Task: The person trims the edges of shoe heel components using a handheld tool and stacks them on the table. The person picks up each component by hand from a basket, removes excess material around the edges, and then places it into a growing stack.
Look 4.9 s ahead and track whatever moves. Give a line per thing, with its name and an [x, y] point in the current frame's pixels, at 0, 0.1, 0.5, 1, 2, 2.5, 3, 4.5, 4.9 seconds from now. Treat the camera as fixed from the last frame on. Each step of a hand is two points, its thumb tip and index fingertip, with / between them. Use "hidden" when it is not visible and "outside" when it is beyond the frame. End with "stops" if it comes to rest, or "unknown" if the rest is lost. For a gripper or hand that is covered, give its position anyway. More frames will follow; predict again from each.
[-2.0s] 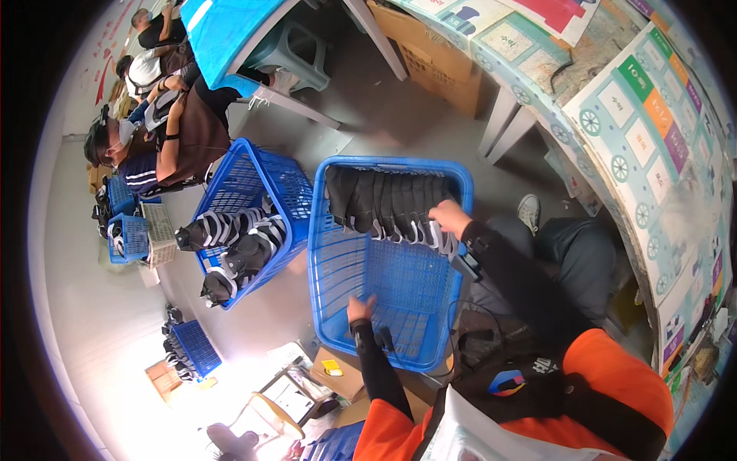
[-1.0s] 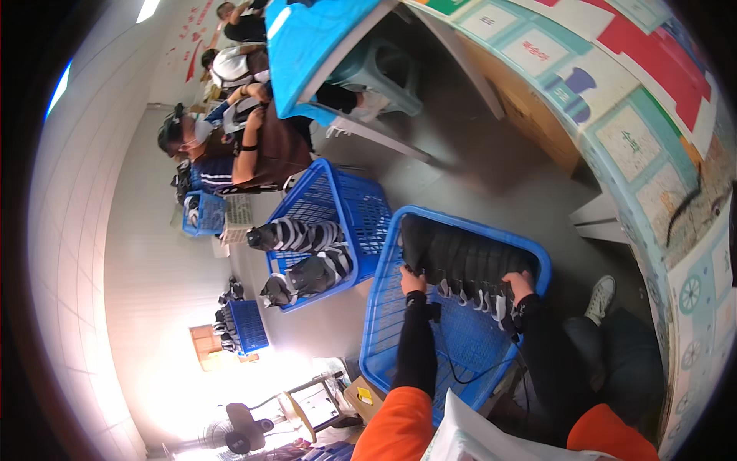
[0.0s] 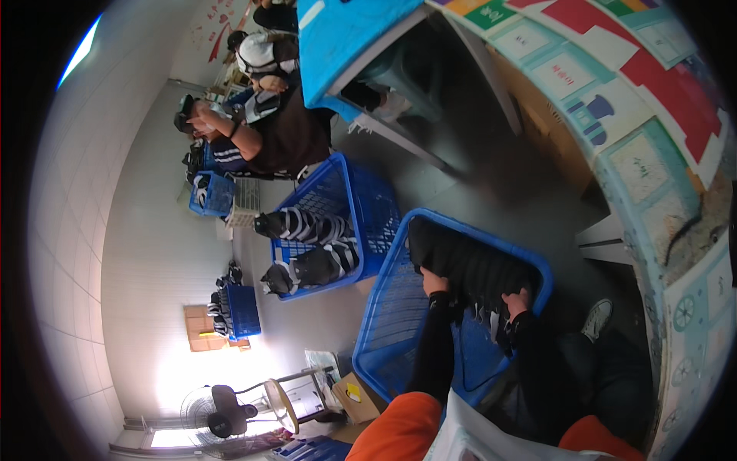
nested stack of black shoe uppers: [472, 263] [450, 270] [414, 252] hidden hidden hidden hidden hidden hidden
black shoe upper with white lining: hidden hidden hidden hidden [544, 241] [544, 241] [544, 241] [528, 175] [442, 398]
left hand: [440, 277]/[418, 265] [417, 287]/[395, 274] [370, 265]/[340, 226] unknown
right hand: [500, 292]/[515, 287] [481, 299]/[493, 293] [460, 342]/[460, 320] [575, 267]/[562, 234] [573, 430]/[561, 419] unknown

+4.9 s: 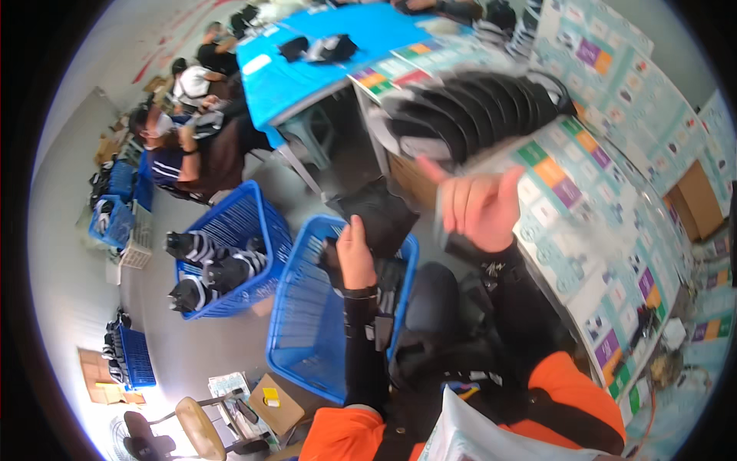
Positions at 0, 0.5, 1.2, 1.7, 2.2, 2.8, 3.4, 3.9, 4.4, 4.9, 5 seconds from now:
black shoe upper with white lining: [374, 219] [401, 243] [428, 264] [428, 264] [437, 302] [431, 306] [444, 284] [483, 242] [562, 209] [574, 185] [572, 188]
left hand: [354, 217]/[371, 217] [393, 245]/[399, 236] [248, 303]/[320, 343] [466, 343]/[477, 341] [404, 274]/[403, 268] [409, 279]/[409, 275] [414, 299]/[404, 264] [432, 289]/[429, 258] [550, 240]/[566, 209] [616, 205]/[613, 204] [614, 211]/[610, 206]
right hand: [526, 164]/[473, 228] [416, 418]/[371, 435] [460, 256]/[467, 228] [455, 267]/[458, 239] [450, 276]/[453, 267] [455, 272]/[454, 271] [468, 251]/[469, 238] [495, 252]/[487, 224] [628, 315]/[643, 307] [635, 327]/[642, 325] [635, 326]/[643, 325]

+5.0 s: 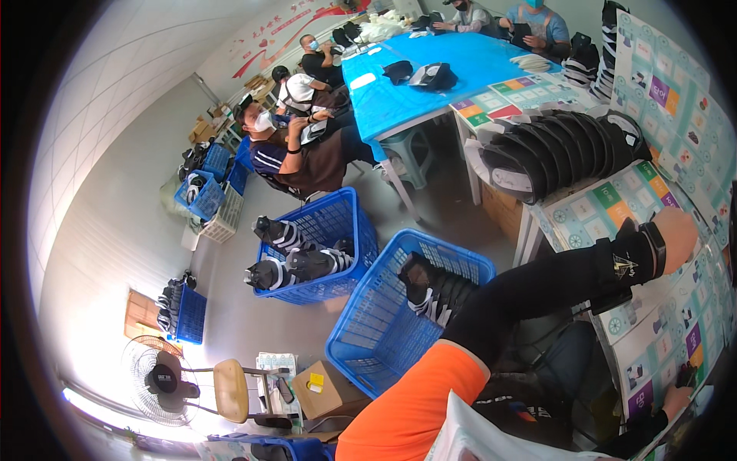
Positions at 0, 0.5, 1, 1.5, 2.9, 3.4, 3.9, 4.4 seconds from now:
black shoe upper with white lining: [639, 225] hidden hidden hidden [639, 263] stops
black and red handheld tool with hose: [685, 376] [700, 356] [683, 333] [677, 332] [659, 318] stops
left hand: [675, 252]/[672, 247] [674, 261]/[670, 254] [674, 261]/[667, 253] [674, 261]/[670, 252] [666, 259]/[670, 244] [658, 261]/[665, 243] [654, 258]/[660, 240] [662, 259]/[667, 244]
right hand: [677, 389]/[685, 391] [691, 369]/[687, 371] [679, 348]/[676, 347] [669, 353]/[672, 341] [640, 329]/[639, 325] [639, 326]/[636, 322] stops

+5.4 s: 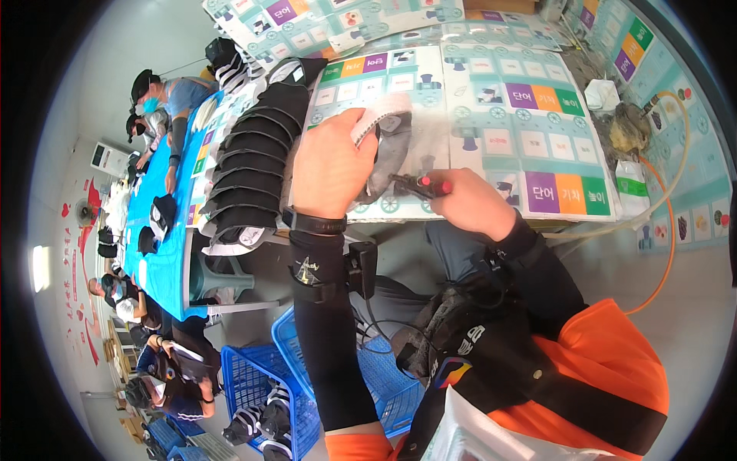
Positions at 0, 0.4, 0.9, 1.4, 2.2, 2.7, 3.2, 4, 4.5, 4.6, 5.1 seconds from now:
black shoe upper with white lining: [383, 144] [349, 213] [110, 190] [148, 200] [148, 200] [148, 200] [148, 200] hidden hidden hidden hidden
black shoe upper with white lining: [238, 235] [238, 235] [238, 235] [238, 235] [238, 235] [237, 226] [235, 272] [353, 316] [324, 317] [353, 312] [388, 310]
black and red handheld tool with hose: [423, 186] [551, 120] [552, 130] stops
left hand: [371, 129]/[364, 119] [289, 267]/[286, 258] [168, 213]/[155, 203] [208, 383]/[197, 408] [304, 291]/[275, 290] [235, 232]/[210, 219] [221, 297]/[211, 288] [313, 343]/[300, 322] [299, 394]/[282, 357] [306, 355]/[280, 340] [344, 310]/[343, 308]
right hand: [439, 199]/[430, 184] [552, 133]/[556, 111] [458, 165]/[443, 148] [405, 221]/[391, 214] [349, 421]/[288, 431] [273, 263]/[245, 236] [278, 202]/[266, 191] [337, 269]/[337, 259] [327, 264]/[320, 250] [340, 269]/[330, 259] [362, 282]/[362, 276]

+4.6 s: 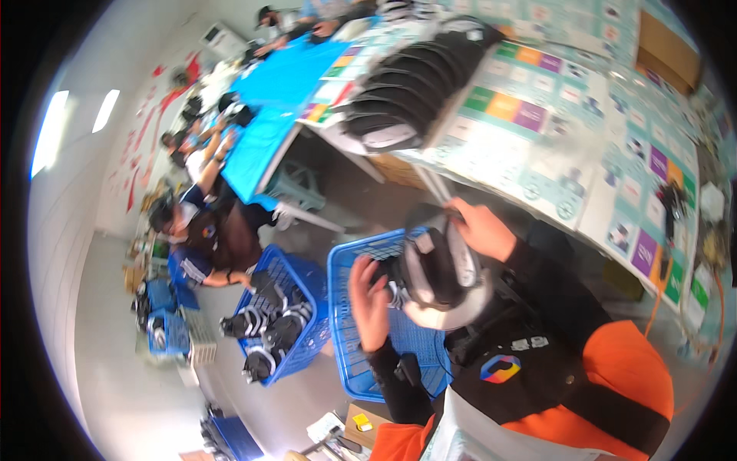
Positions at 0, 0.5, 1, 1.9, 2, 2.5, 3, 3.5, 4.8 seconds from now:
black shoe upper with white lining: [442, 267] [464, 284] [465, 289] [447, 254] [457, 233] [590, 99] [601, 128] [612, 132] [595, 131]
black and red handheld tool with hose: [671, 201] [671, 201] [671, 201] [671, 201] [671, 201] [676, 192] [649, 179] [617, 175] [626, 172]
left hand: [385, 286]/[362, 260] [427, 262]/[425, 261] [424, 251]/[434, 252] [347, 319]/[386, 329] [370, 289]/[407, 258] [543, 102]/[544, 66] [564, 121]/[576, 94] [588, 127]/[593, 100] [569, 129]/[580, 100]
right hand: [453, 222]/[448, 209] [459, 245]/[460, 239] [456, 240]/[455, 240] [493, 186]/[487, 173] [511, 175]/[512, 162] [661, 203]/[674, 194] [636, 195]/[638, 183] [604, 194]/[597, 193] [606, 184]/[600, 179]

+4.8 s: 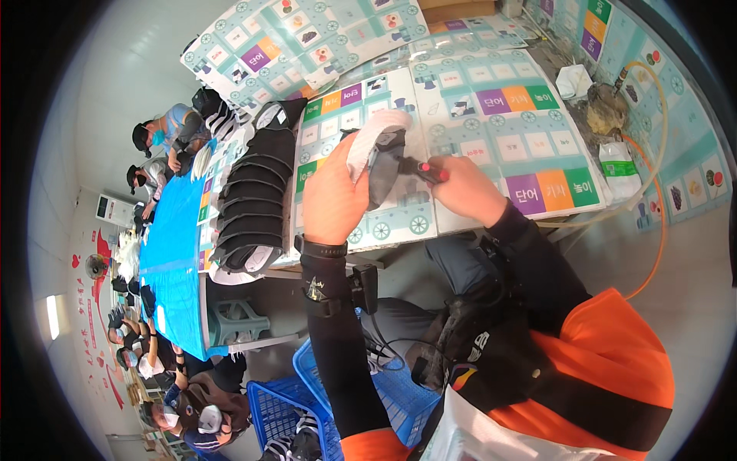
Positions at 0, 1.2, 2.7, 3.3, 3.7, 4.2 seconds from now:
black shoe upper with white lining: [380, 156] [360, 272] [161, 274] stops
black shoe upper with white lining: [246, 255] [246, 255] [249, 254] [244, 274] [330, 356] [351, 364]
black and red handheld tool with hose: [424, 171] [519, 139] stops
left hand: [363, 170]/[357, 136] [312, 347]/[299, 337] [257, 222]/[264, 228] [241, 254]/[257, 258] [312, 366]/[311, 352] [346, 382]/[347, 374]
right hand: [437, 179]/[432, 177] [471, 148]/[459, 118] [333, 267]/[327, 263] [266, 216]/[265, 215] [324, 383]/[330, 385] [351, 363]/[351, 357]

